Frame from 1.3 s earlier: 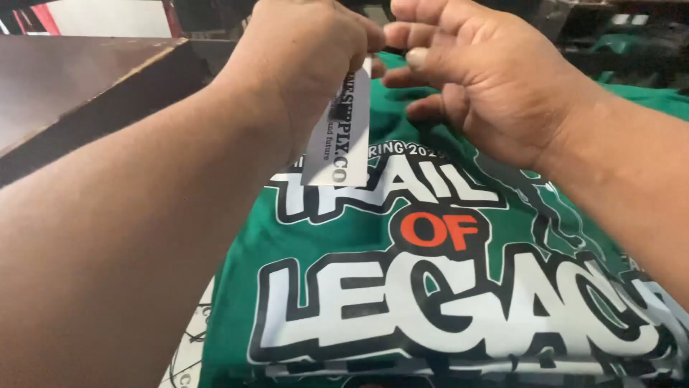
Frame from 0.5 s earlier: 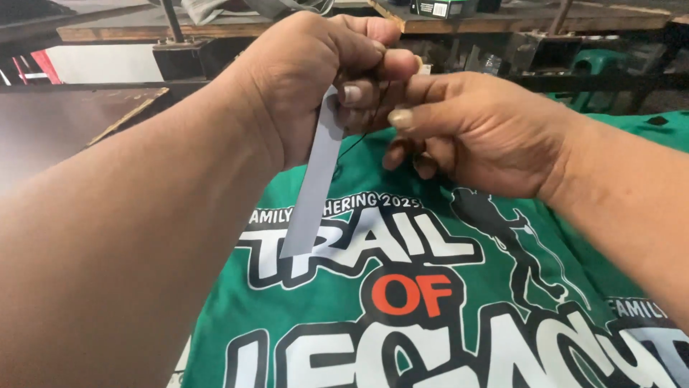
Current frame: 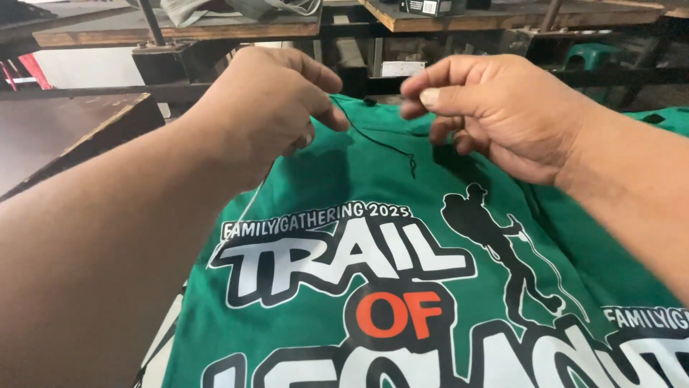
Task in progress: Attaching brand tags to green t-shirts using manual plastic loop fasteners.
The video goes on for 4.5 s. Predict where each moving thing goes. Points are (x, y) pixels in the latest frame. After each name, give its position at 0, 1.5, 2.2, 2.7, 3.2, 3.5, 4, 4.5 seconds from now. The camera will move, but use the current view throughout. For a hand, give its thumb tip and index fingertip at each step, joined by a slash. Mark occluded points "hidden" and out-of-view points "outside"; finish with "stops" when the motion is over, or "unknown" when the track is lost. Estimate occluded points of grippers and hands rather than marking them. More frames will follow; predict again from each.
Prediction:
left hand: (324, 115)/(342, 88) (335, 117)/(360, 115) (384, 108)/(377, 102) (341, 85)/(351, 88) (342, 88)/(346, 101) (339, 85)/(346, 88) (342, 96)/(348, 92) (338, 89)/(347, 89)
right hand: (424, 102)/(408, 94) (409, 98)/(408, 91) (370, 77)/(392, 74) (405, 100)/(403, 89) (368, 104)/(367, 108) (373, 86)/(369, 93) (372, 103)/(372, 106) (373, 102)/(367, 108)

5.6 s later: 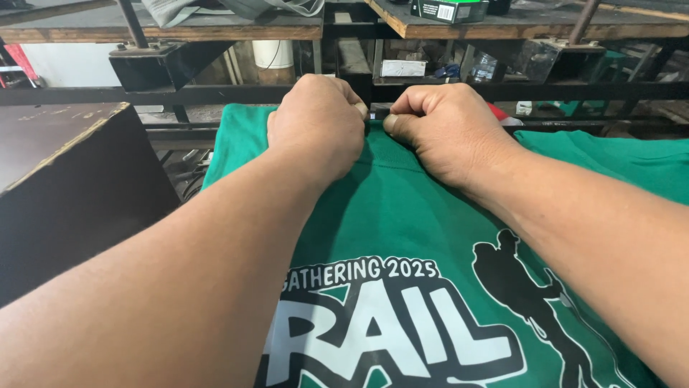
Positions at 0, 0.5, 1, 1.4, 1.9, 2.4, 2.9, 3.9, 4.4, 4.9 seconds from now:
white brand tag with black string: hidden hidden hidden (265, 322) hidden hidden hidden (234, 347) hidden hidden
left hand: (345, 116)/(356, 108) (350, 112)/(360, 108) (352, 108)/(362, 110) (357, 109)/(366, 112) (368, 91)/(371, 120) (367, 117)/(360, 123) (364, 107)/(360, 125) (373, 109)/(368, 118) (376, 111)/(367, 116) (323, 133)/(357, 125)

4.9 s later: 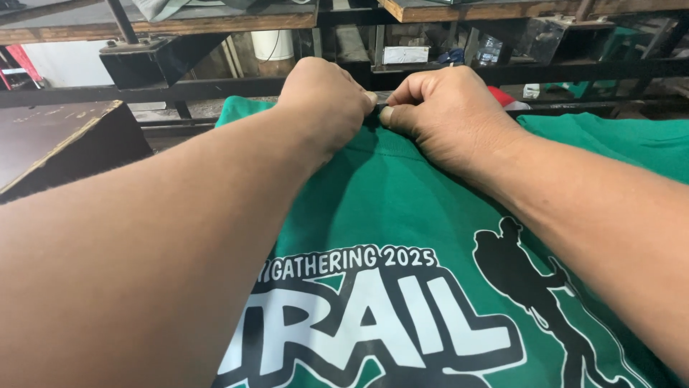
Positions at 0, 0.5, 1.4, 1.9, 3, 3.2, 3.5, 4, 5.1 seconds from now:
white brand tag with black string: hidden hidden hidden (238, 307) hidden hidden (249, 273) (247, 284) (227, 253)
left hand: (316, 124)/(352, 114) (316, 142)/(364, 104) (384, 102)/(374, 105) (343, 118)/(359, 119) (318, 123)/(351, 117) (372, 112)/(377, 111) (304, 153)/(351, 107) (309, 158)/(362, 101) (377, 95)/(360, 87)
right hand: (383, 119)/(384, 122) (404, 125)/(391, 113) (386, 122)/(385, 120) (388, 125)/(387, 125) (392, 118)/(388, 123) (384, 118)/(383, 129) (387, 115)/(385, 127) stops

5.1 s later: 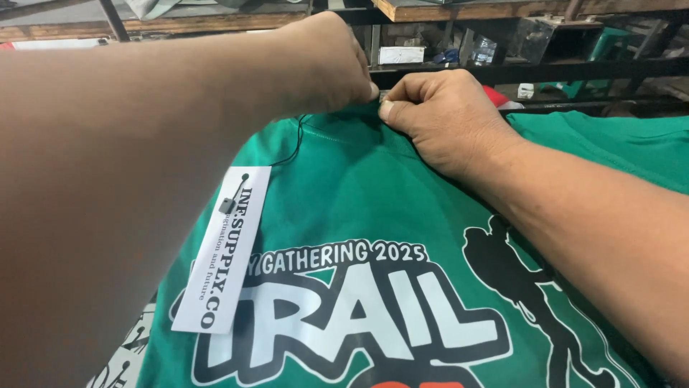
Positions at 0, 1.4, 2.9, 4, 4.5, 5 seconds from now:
white brand tag with black string: (222, 250) (235, 290) (238, 303) (233, 317) (212, 315) (219, 285)
left hand: (371, 91)/(355, 84) (316, 110)/(325, 117) (321, 132)/(349, 104) (317, 125)/(351, 104) (370, 93)/(359, 108) (376, 89)/(373, 98)
right hand: (382, 109)/(382, 125) (395, 109)/(383, 110) (374, 107)/(379, 110) (381, 112)/(382, 113) (383, 104)/(386, 115) (376, 109)/(379, 119)

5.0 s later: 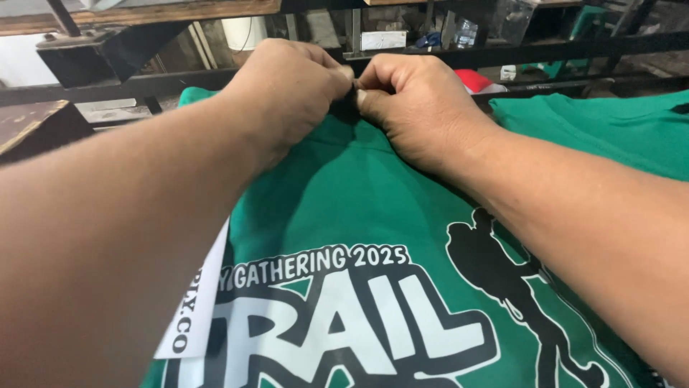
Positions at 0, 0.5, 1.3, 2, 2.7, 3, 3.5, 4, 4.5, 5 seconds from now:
white brand tag with black string: (196, 296) (193, 259) (190, 259) (197, 268) (193, 277) (195, 280) (197, 264) (209, 287) (208, 278) (204, 300)
left hand: (353, 78)/(350, 88) (343, 85)/(341, 94) (345, 96)/(345, 100) (334, 105)/(336, 111) (348, 103)/(337, 113) (342, 107)/(336, 115) (280, 79)/(281, 78) (294, 98)/(312, 103) (287, 105)/(315, 103) (350, 89)/(334, 95)

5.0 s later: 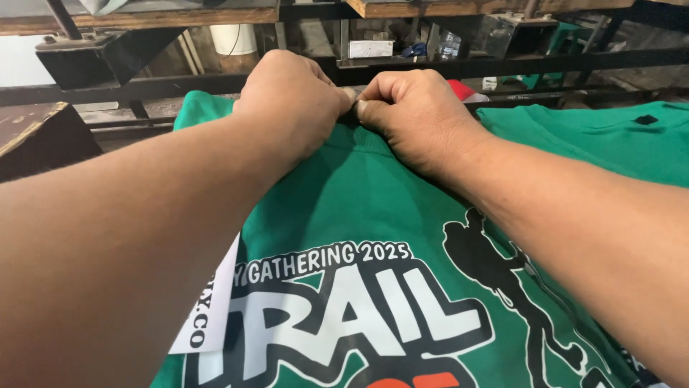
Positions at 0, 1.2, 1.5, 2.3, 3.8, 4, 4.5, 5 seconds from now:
white brand tag with black string: (211, 300) (206, 304) (220, 316) (214, 319) (228, 343) (221, 328) (219, 329) (220, 335)
left hand: (352, 99)/(336, 103) (352, 108)/(340, 108) (346, 104)/(345, 106) (342, 87)/(336, 108) (296, 145)/(309, 142) (308, 129)/(315, 131) (336, 97)/(338, 111) (342, 99)/(341, 111)
right hand: (357, 108)/(356, 121) (351, 110)/(357, 121) (354, 114)/(359, 122) (357, 113)/(359, 124) (358, 114)/(353, 115) (365, 106)/(358, 105) (358, 103)/(366, 104) (359, 103)/(364, 109)

